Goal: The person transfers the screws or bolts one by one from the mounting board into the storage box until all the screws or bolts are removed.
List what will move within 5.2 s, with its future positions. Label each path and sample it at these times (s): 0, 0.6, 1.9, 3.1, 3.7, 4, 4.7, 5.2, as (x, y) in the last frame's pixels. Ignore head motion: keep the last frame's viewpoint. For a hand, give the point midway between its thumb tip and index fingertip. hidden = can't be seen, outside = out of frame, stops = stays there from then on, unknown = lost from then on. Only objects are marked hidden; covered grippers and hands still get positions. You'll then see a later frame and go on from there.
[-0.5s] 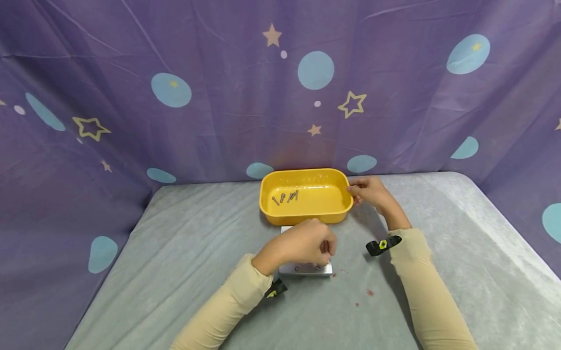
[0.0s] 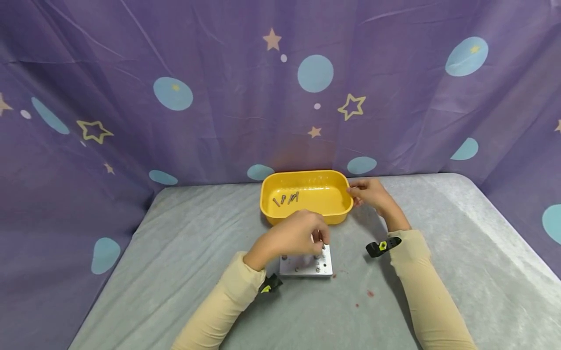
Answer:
small silver screw: (323, 247) (315, 223) (295, 187) hidden hidden hidden hidden hidden
left hand: (316, 246) (307, 222) (291, 181) (280, 192) (280, 190) (280, 194) stops

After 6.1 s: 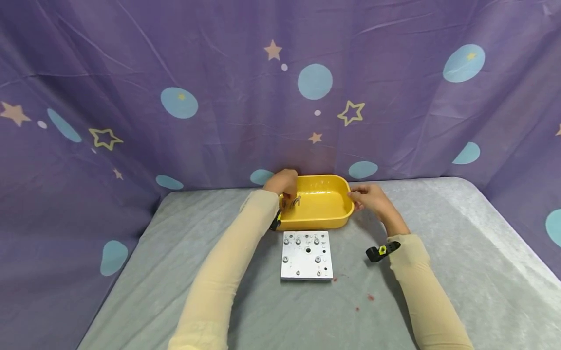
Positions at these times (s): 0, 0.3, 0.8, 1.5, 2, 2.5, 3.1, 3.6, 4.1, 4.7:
left hand: (283, 194) (288, 191) (308, 211) (316, 252) (315, 272) (314, 274) (314, 274) (312, 273) (313, 274) (313, 278)

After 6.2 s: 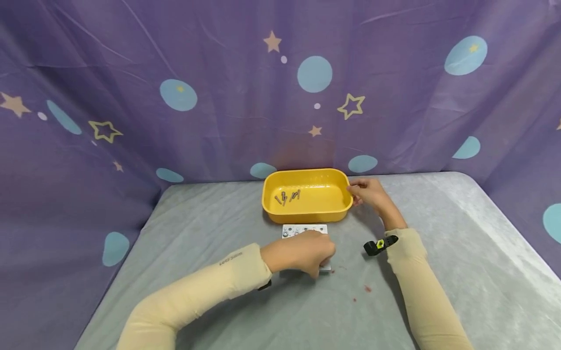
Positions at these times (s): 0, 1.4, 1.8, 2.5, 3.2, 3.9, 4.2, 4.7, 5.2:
small silver screw: hidden hidden hidden hidden (317, 264) (317, 244) (314, 226) (312, 202) (309, 190)
left hand: (310, 268) (311, 266) (309, 263) (312, 266) (313, 261) (310, 243) (309, 225) (307, 201) (301, 185)

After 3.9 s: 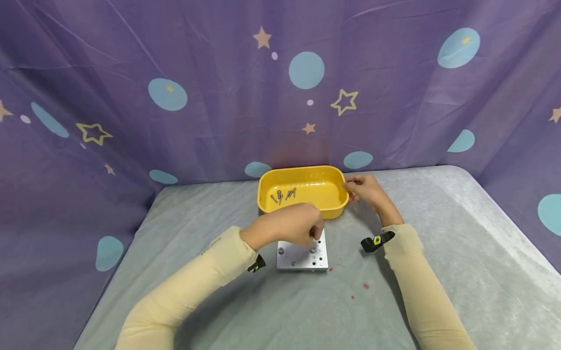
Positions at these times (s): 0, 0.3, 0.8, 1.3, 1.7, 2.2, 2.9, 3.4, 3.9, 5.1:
small silver screw: (314, 242) (310, 225) (307, 201) (304, 188) (299, 182) (294, 184) (293, 189) hidden hidden hidden
left hand: (306, 241) (305, 224) (302, 199) (296, 183) (293, 179) (288, 179) (286, 183) (283, 187) (282, 189) (280, 192)

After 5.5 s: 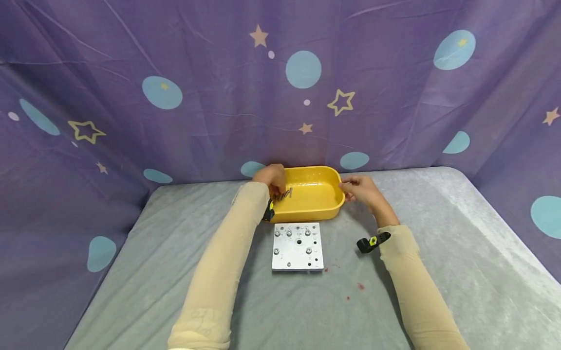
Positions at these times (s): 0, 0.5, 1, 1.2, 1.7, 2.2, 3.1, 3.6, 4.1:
left hand: (276, 191) (274, 192) (274, 193) (275, 194) (274, 193) (272, 182) (290, 211) (287, 235) (287, 253)

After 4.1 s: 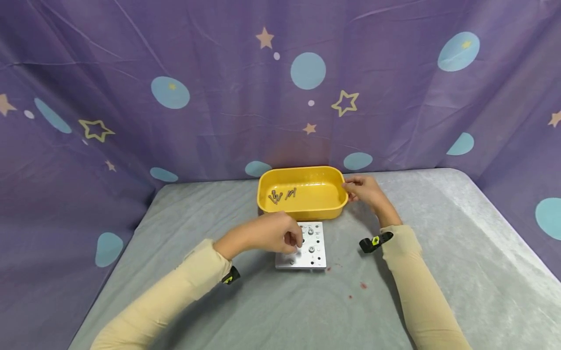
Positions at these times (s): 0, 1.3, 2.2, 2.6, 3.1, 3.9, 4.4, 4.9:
left hand: (290, 251) (286, 264) stops

